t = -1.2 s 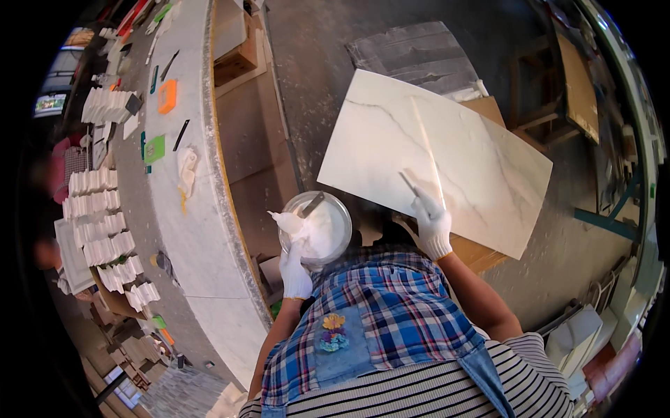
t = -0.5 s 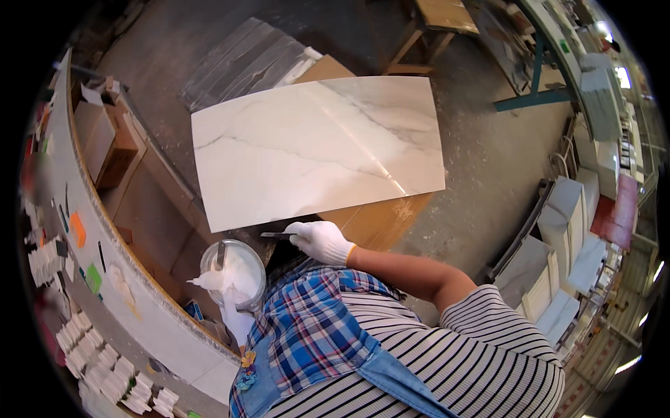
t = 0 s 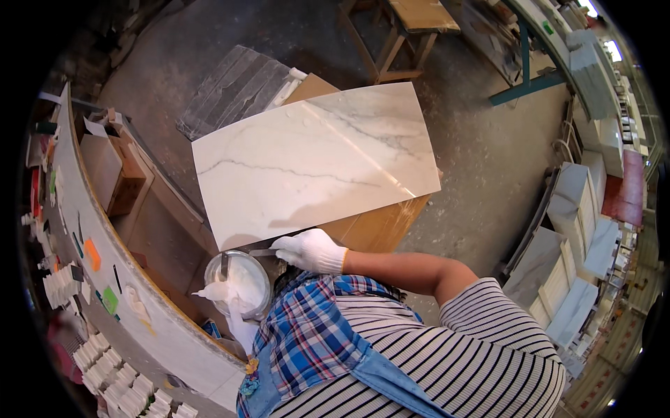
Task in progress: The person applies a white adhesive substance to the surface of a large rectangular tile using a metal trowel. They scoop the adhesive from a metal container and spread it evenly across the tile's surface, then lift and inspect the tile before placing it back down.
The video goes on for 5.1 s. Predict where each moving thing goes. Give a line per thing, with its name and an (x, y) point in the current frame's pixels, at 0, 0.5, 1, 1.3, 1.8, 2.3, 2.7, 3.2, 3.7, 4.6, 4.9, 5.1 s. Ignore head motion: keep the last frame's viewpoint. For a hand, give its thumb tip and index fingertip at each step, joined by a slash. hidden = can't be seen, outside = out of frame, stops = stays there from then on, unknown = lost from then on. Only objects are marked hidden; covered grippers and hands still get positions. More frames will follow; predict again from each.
metal bowl of white adhesive: (237, 283) (235, 283) (217, 277) (179, 291) (144, 315) (130, 325) (128, 331) stops
narrow metal scraper blade: (264, 252) (248, 275) (229, 271) (181, 291) (177, 300) (132, 329) (119, 333) (119, 316) stops
left hand: (234, 301)/(235, 293) (232, 296)/(235, 287) (213, 270)/(220, 259) (182, 307)/(183, 292) (154, 331)/(154, 322) (137, 338)/(142, 328) (175, 359)/(176, 348) (194, 359)/(195, 349) (190, 357)/(193, 345) (199, 231)/(204, 226) (203, 205)/(215, 206) (203, 199)/(222, 208)
right hand: (280, 256)/(276, 248) (265, 279)/(255, 272) (248, 264)/(235, 251) (204, 292)/(192, 279) (191, 286)/(185, 280) (136, 310)/(132, 305) (115, 317)/(117, 311) (112, 306)/(116, 299) (105, 302)/(99, 288) (410, 132)/(415, 123) (431, 126)/(440, 123) (426, 111)/(420, 121)

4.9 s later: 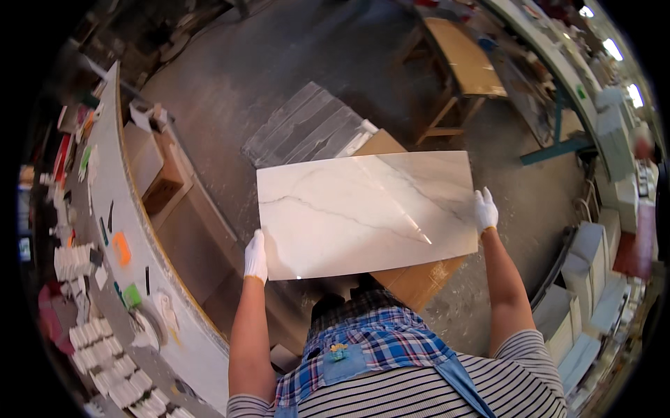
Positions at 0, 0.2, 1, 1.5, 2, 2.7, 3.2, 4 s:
large white marble tile: (366, 213) (370, 208) (326, 240) (296, 317) (309, 353) (301, 352) (291, 363) (275, 368)
left hand: (258, 228)/(268, 231) (260, 224)/(275, 235) (265, 360)/(276, 353) outside outside outside outside outside/(364, 411)
right hand: (478, 193)/(485, 190) (476, 178)/(467, 185) (405, 134)/(397, 142) (258, 236)/(253, 221) (216, 322)/(201, 298) (225, 296)/(240, 292) (208, 305)/(217, 306) (140, 310)/(135, 302)

